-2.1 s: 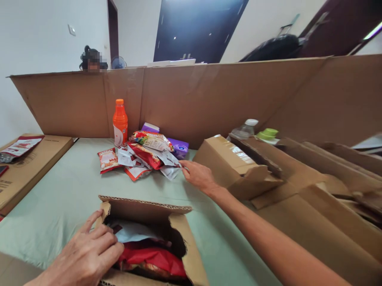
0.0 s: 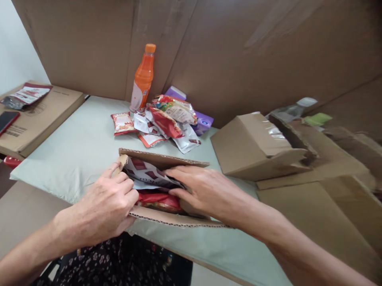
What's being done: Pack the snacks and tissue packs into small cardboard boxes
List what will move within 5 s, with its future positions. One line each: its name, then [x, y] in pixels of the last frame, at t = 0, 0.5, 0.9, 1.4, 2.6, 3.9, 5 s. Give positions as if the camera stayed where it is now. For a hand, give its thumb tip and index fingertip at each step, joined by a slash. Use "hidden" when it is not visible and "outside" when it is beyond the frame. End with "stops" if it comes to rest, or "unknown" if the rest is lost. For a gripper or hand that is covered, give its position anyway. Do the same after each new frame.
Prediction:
small taped cardboard box: [164, 192] [164, 189] [165, 188] [165, 187] [162, 186] [52, 136] [41, 82]
white pouch with brown squares: [149, 173] [136, 172] [140, 178] [157, 179] hidden hidden hidden
left hand: [132, 209]/[129, 207] [129, 205]/[128, 207] [128, 204]/[142, 196] [120, 192]/[124, 172] [126, 198]/[133, 173] [55, 165]/[43, 144] [53, 98]/[50, 92]
right hand: [171, 185]/[162, 180] [146, 175]/[139, 175] [146, 180]/[132, 181] [217, 183]/[192, 179] [189, 216]/[194, 183] [94, 141]/[82, 123] [73, 127]/[68, 115]

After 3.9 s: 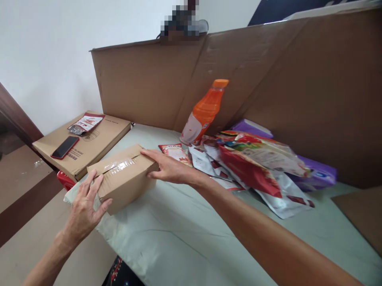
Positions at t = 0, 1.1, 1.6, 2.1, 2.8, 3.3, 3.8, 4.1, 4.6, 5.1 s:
small taped cardboard box: [122, 175] [114, 119] [116, 107] [120, 106] stops
small taped cardboard box: [361, 218] [361, 218] [361, 218] outside hidden outside outside outside outside outside
red snack bag: [249, 170] [249, 170] [249, 170] [249, 170] [249, 170] [249, 170] [249, 170] [249, 170] [249, 159] [305, 167]
left hand: [109, 197]/[104, 175] [110, 124]/[107, 118] [118, 113]/[112, 106] unknown
right hand: [148, 174]/[137, 152] [123, 152]/[120, 140] [214, 213]/[203, 201] outside unknown

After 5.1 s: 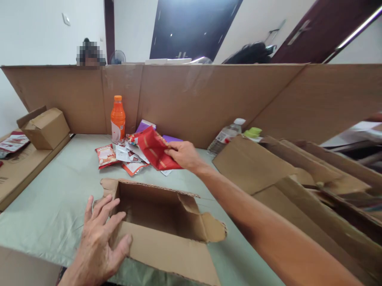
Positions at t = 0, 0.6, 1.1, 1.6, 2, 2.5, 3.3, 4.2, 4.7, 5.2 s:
small taped cardboard box: [161, 224] [185, 265] [185, 265] [157, 225] [159, 228] [164, 223] [168, 233] [164, 233] stops
red snack bag: [156, 149] [152, 173] [147, 175] [153, 207] [144, 223] [171, 233] stops
white pouch with brown squares: hidden hidden hidden [149, 160] [149, 160] [149, 160] [157, 161] [176, 191] [160, 214] [149, 216]
left hand: [124, 232]/[127, 217] [141, 222]/[126, 170] [154, 195]/[138, 169] [114, 236]/[124, 232] [117, 240]/[130, 235] [136, 241]/[141, 242] [123, 251]/[144, 244] [116, 250]/[144, 242] [119, 252]/[144, 240] [119, 251]/[139, 246]
right hand: [166, 150]/[162, 154] [181, 190]/[168, 182] [159, 211]/[153, 176] [169, 216]/[168, 212] [159, 228]/[157, 232] [186, 169]/[179, 171] [169, 161]/[162, 159] [190, 190]/[187, 195] [189, 217]/[173, 224] [181, 221]/[172, 227]

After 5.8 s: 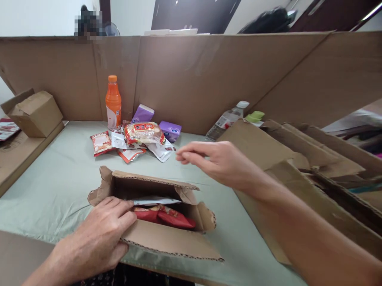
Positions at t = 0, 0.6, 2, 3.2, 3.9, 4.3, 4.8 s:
small taped cardboard box: [154, 214] [160, 211] [152, 215] [157, 197] [159, 207] [159, 198] [156, 200]
white pouch with brown squares: [161, 150] [154, 146] [149, 198] [153, 195] [153, 195] [153, 195] hidden
left hand: [114, 240]/[134, 230] [109, 245]/[136, 228] [117, 233]/[135, 224] [110, 220]/[114, 202] [109, 229]/[120, 224] [121, 199]/[123, 185] [125, 203]/[132, 188]
right hand: [177, 158]/[169, 164] [160, 155]/[161, 152] [183, 198]/[178, 206] [180, 178]/[172, 176] [195, 200]/[180, 187] [207, 189]/[206, 174] [194, 231]/[181, 200]

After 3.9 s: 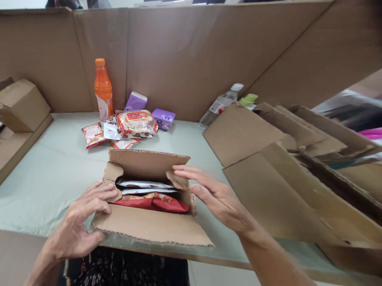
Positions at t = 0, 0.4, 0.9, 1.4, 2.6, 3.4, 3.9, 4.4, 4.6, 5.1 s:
small taped cardboard box: [150, 197] [150, 188] [148, 190] [139, 194] outside stops
small cardboard box with notched flaps: [286, 195] [286, 195] [286, 195] [286, 195] [286, 195] [223, 209] [178, 220] [154, 221] [159, 217] [168, 228]
left hand: [101, 221]/[112, 216] [113, 191]/[114, 178] [117, 195]/[125, 180] [113, 228]/[111, 194] outside [139, 243]/[147, 222] [107, 223]/[94, 192] [112, 224]/[123, 229] [110, 229]/[124, 232] [147, 215]/[146, 228]
right hand: [186, 187]/[171, 176] [198, 176]/[197, 161] [184, 216]/[173, 188] [167, 192]/[157, 176] [93, 204]/[87, 202] unknown

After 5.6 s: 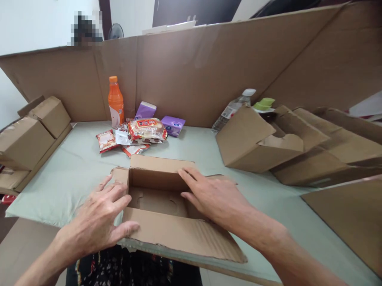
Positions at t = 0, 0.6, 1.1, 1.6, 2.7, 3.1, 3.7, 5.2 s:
small cardboard box with notched flaps: [170, 207] [177, 203] [173, 191] [176, 215] [182, 202] [180, 197] [178, 189] [66, 161]
colorful clear snack bag: [147, 130] [147, 130] [144, 125] [227, 147] [161, 198] [177, 199] [177, 199] hidden
left hand: [137, 221]/[131, 204] [140, 232]/[144, 197] [134, 212]/[144, 196] [144, 227]/[134, 173] [136, 207]/[137, 188] [149, 245]/[148, 195] [141, 191]/[139, 167] [61, 170]/[57, 162]
right hand: [188, 188]/[180, 176] [174, 141]/[168, 138] [154, 123]/[150, 123] [224, 163]/[200, 153] [183, 198]/[170, 193] [246, 231]/[226, 196] [252, 185]/[239, 163] [115, 185]/[112, 174]

